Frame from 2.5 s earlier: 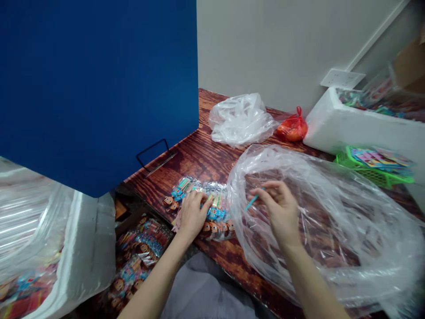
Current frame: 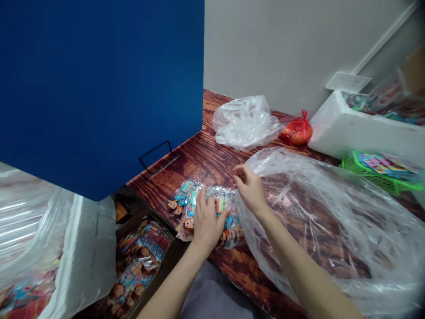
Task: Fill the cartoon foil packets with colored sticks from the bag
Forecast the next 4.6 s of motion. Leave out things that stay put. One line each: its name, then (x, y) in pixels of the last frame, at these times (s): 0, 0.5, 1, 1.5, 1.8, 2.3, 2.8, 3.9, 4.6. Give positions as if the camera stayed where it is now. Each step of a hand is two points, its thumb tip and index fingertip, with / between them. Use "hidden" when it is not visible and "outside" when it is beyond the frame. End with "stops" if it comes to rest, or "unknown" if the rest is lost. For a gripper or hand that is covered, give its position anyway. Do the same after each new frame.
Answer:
red stick: (233, 182) (231, 180) (229, 180) (226, 184) (229, 182) (232, 184) (230, 184) (228, 202) hidden
left hand: (226, 209)/(218, 205) (215, 210)/(222, 206) (226, 212)/(222, 208) (221, 211)/(224, 211) (219, 206)/(222, 204) (215, 205)/(219, 199) (223, 206)/(222, 206) (221, 209)/(223, 213) (183, 202)/(180, 188)
right hand: (235, 176)/(233, 173) (232, 177)/(233, 175) (232, 175)/(233, 174) (228, 176)/(232, 175) (231, 177)/(233, 176) (233, 179)/(236, 177) (232, 178)/(235, 177) (227, 189)/(228, 192) (236, 217)/(243, 207)

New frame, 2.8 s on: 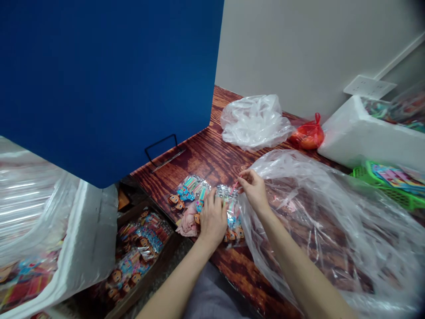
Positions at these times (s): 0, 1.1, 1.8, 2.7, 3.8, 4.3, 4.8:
bunch of cartoon foil packets: (209, 209) (209, 209) (211, 210) (214, 214) (211, 214) (216, 216) (222, 220)
red stick: (235, 183) (231, 201) hidden hidden hidden hidden hidden
left hand: (225, 205)/(224, 205) (223, 209)/(225, 212) (186, 197)/(183, 184) (191, 200)/(188, 193) (201, 212)/(202, 205) (210, 212)/(207, 194) (216, 216)/(215, 206)
right hand: (237, 178)/(241, 177) (231, 189)/(231, 191) (239, 218)/(246, 208) (232, 208)/(232, 201) (222, 206)/(232, 194) (232, 203)/(231, 204) (216, 207)/(220, 197)

